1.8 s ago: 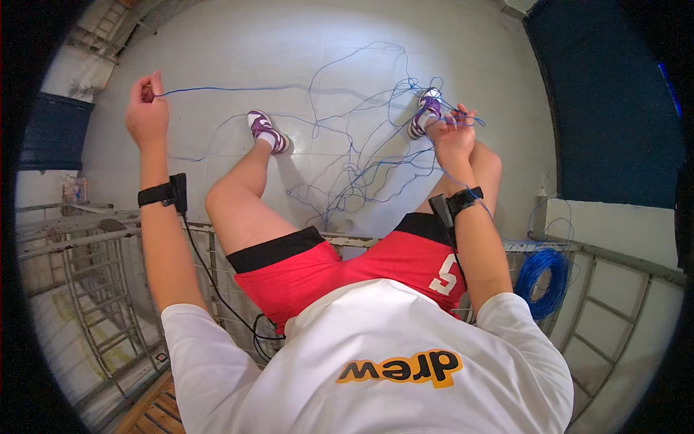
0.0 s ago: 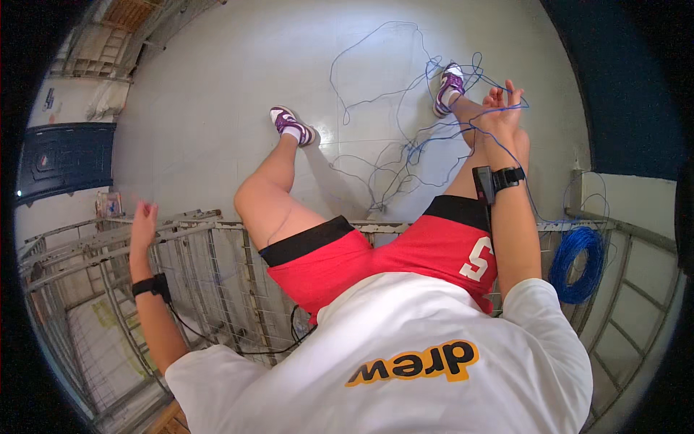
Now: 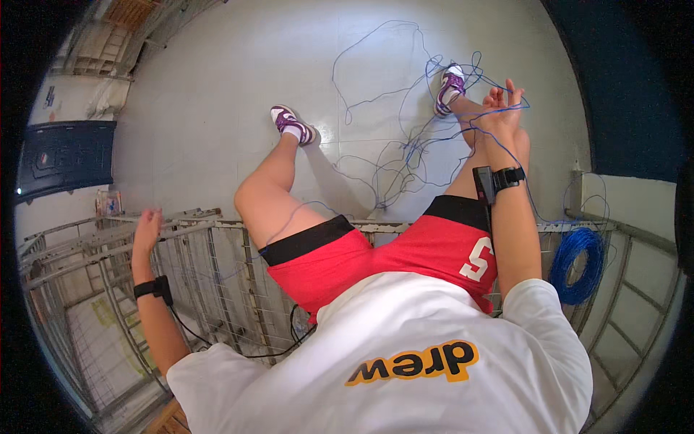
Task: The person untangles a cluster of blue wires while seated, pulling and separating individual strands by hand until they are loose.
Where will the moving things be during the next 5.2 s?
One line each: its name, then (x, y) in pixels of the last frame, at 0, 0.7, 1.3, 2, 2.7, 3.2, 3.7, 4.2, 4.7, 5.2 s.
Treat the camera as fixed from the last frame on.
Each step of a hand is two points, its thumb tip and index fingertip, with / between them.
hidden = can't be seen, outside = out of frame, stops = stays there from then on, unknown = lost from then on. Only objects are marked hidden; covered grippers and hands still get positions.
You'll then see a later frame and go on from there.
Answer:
tangled blue wire: (419, 141) (408, 139) (411, 125) (420, 118) (387, 129) (401, 136) (409, 128) (414, 122) (413, 107) (407, 112)
left hand: (153, 205)/(154, 208) (263, 217)/(263, 195) (329, 155)/(326, 156) (381, 110)/(383, 110) (184, 200)/(189, 198) (219, 337)/(223, 339) (232, 334)/(230, 336) (287, 177)/(282, 160) (419, 150)/(412, 139) (413, 153)/(406, 150)
right hand: (522, 90)/(506, 82) (519, 87)/(502, 79) (516, 85)/(499, 79) (513, 80)/(499, 78) (515, 89)/(500, 81) (504, 79)/(488, 75) (465, 74)/(446, 76) (447, 80)/(434, 84) (433, 84)/(425, 87) (422, 88)/(415, 81)

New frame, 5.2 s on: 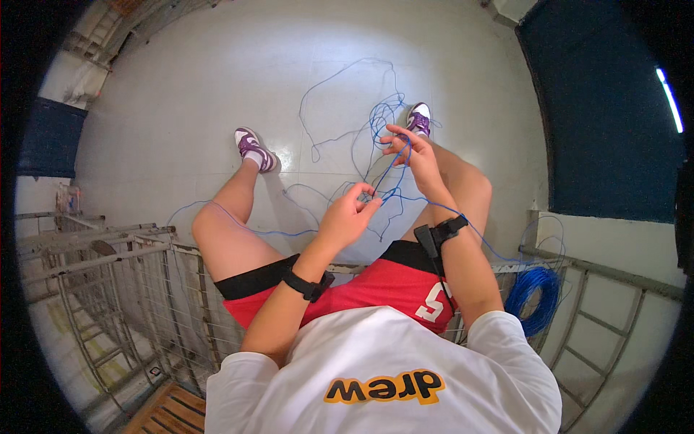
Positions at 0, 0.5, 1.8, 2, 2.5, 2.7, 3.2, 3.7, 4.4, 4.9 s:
tangled blue wire: (377, 157) (374, 164) (373, 166) (376, 166) (370, 172) (367, 171) (368, 166) (363, 174) (362, 187) (355, 183)
left hand: (379, 200)/(371, 195) (374, 194)/(367, 183) (366, 197)/(358, 200) (366, 211)/(360, 211) (357, 206)/(349, 213) (362, 192)/(355, 202) (365, 192)/(361, 186) (366, 142)/(369, 144) (362, 161)/(367, 154) (238, 110)/(243, 104)
right hand: (396, 135)/(389, 126) (399, 134)/(394, 128) (396, 140)/(393, 147) (402, 134)/(400, 148) (397, 139)/(395, 152) (385, 152)/(384, 159) (378, 162)/(383, 166) (374, 166)/(373, 170) (371, 183)/(370, 190) (372, 191)/(372, 195)

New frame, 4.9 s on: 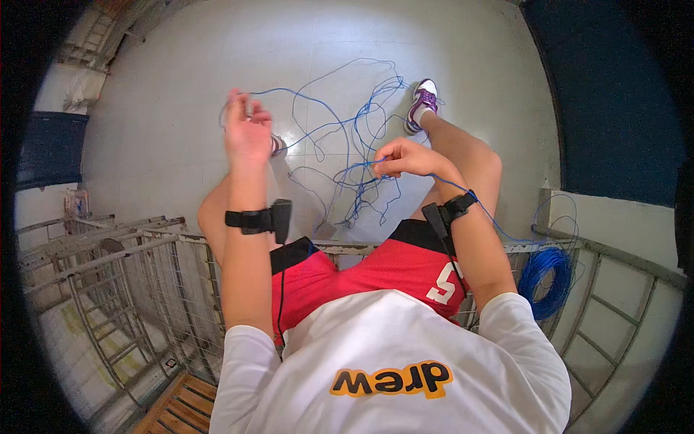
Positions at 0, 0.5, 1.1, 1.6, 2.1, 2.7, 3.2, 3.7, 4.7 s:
left hand: (236, 94)/(241, 88) (267, 96)/(281, 94) (380, 142)/(381, 139) (297, 96)/(303, 94) (367, 112)/(373, 111) (268, 86)/(273, 81) (351, 136)/(359, 137) (350, 116)/(355, 117) (367, 147)/(368, 137)
right hand: (378, 169)/(379, 173) (372, 161)/(363, 158) (373, 158)/(372, 165) (372, 158)/(367, 161) (374, 151)/(371, 159) (377, 160)/(379, 169) (376, 164)/(378, 173) (377, 143)/(382, 156) (379, 152)/(379, 164)

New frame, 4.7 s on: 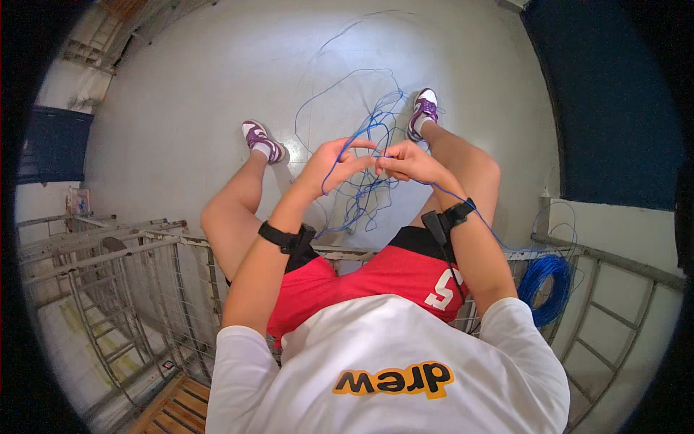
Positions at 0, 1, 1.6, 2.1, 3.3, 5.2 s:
tangled blue wire: (369, 163) (363, 156) (368, 160) (367, 168) (383, 181) (385, 151)
left hand: (366, 155)/(367, 145) (141, 154)/(144, 149) (95, 273)/(91, 264) (153, 332)/(151, 327) (386, 152)/(379, 150) (371, 130)/(386, 142)
right hand: (378, 160)/(378, 172) (421, 112)/(428, 135) (454, 105)/(452, 126) (440, 113)/(449, 136) (382, 162)/(396, 169) (368, 193)/(384, 196)

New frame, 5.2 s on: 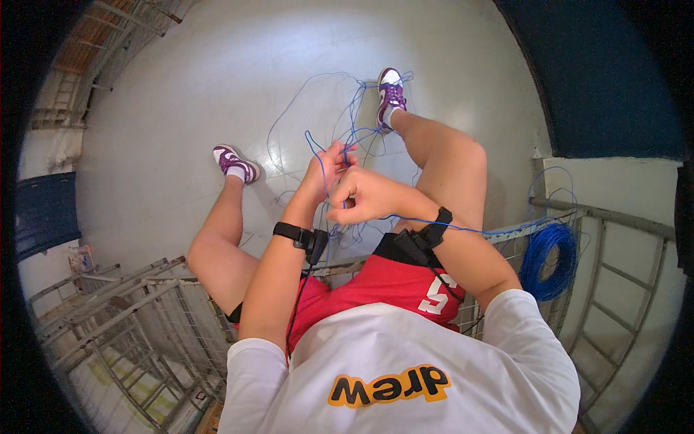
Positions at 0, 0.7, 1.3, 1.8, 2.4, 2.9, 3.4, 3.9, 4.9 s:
tangled blue wire: (349, 157) (341, 179) (343, 182) (343, 175) (333, 183) (339, 189) (330, 185) (339, 195) (330, 191)
left hand: (333, 136)/(353, 144) (326, 147)/(332, 145) (330, 147)/(336, 152) (332, 151)/(340, 164) (296, 148)/(316, 158) (308, 146)/(324, 157) (300, 148)/(311, 156) (326, 162)/(328, 165) (308, 168)/(315, 176)
right hand: (336, 212)/(354, 210) (345, 137)/(345, 145) (358, 133)/(358, 141) (351, 137)/(353, 143) (348, 134)/(348, 151) (338, 150)/(325, 152) (350, 129)/(343, 136) (361, 125)/(349, 129) (343, 139)/(333, 141)

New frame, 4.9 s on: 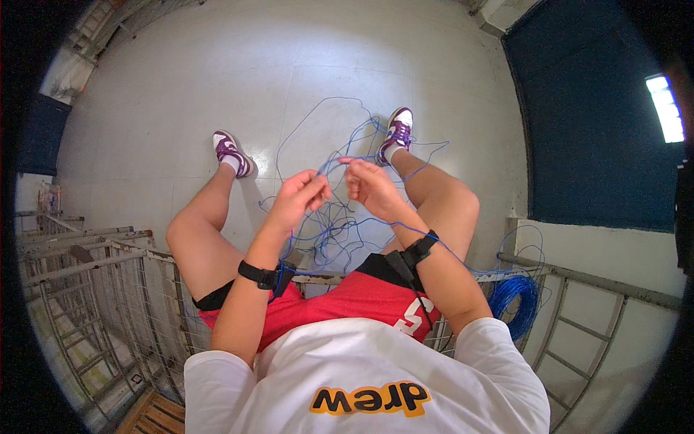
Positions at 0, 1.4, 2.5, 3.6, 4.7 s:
tangled blue wire: (334, 201) (331, 217) (326, 209) stops
left hand: (322, 174)/(326, 183) (329, 185)/(334, 194) (319, 191)/(317, 205) (284, 186)/(283, 197) (308, 195)/(311, 206)
right hand: (358, 158)/(348, 157) (348, 166)/(340, 171) (341, 173)/(330, 175) (360, 161)/(351, 172) (348, 167)/(336, 168)

